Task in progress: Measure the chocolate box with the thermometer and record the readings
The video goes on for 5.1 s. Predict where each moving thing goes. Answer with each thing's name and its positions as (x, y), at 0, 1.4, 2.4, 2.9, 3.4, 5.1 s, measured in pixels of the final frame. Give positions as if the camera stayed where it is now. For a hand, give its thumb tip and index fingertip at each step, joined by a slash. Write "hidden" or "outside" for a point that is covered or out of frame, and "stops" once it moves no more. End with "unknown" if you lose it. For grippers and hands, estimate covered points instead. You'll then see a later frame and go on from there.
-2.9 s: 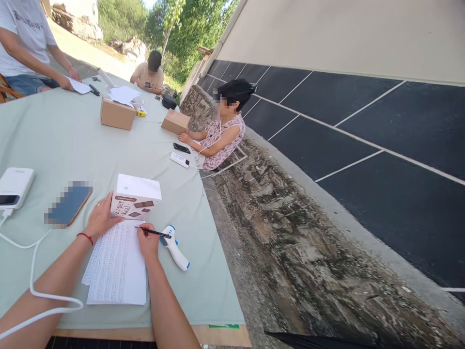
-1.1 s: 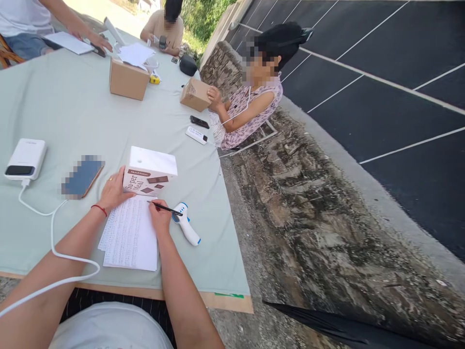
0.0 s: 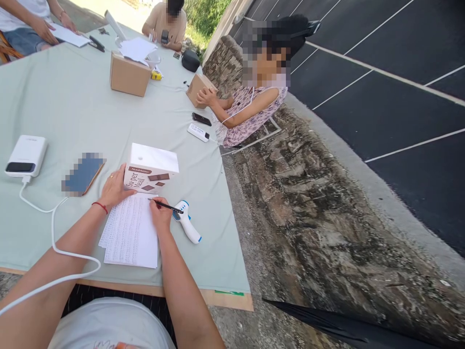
black pen: (166, 206) (165, 205) (166, 205) (166, 206) (152, 216) (146, 220)
left hand: (133, 191)/(127, 166) (134, 192)/(129, 166) (134, 192)/(128, 166) (134, 192)/(128, 166) (133, 180)/(121, 163) unknown

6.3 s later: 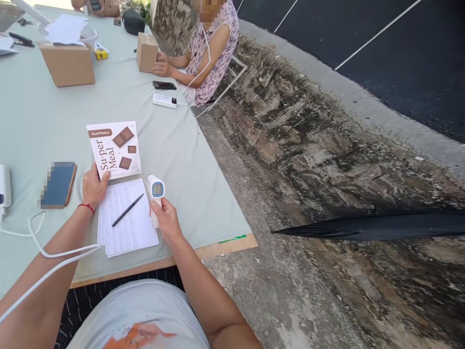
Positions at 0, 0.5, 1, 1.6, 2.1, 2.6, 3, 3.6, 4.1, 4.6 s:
white Super Meal chocolate box: (115, 150) (122, 156) (128, 157) stops
black pen: (128, 209) (128, 209) (118, 210) (140, 191) (135, 193) stops
white and blue infrared thermometer: (155, 197) (169, 187) (172, 195) stops
left hand: (109, 171)/(104, 166) (114, 179)/(104, 165) (128, 192)/(98, 162) (129, 192)/(102, 162) (129, 192)/(103, 163) (130, 192)/(103, 163) (129, 192)/(103, 163) (129, 192)/(103, 163) (129, 192)/(103, 163) (122, 183)/(103, 163)
right hand: (149, 201)/(149, 206) (168, 193)/(171, 186) (146, 204)/(142, 205) (138, 187)/(139, 188) stops

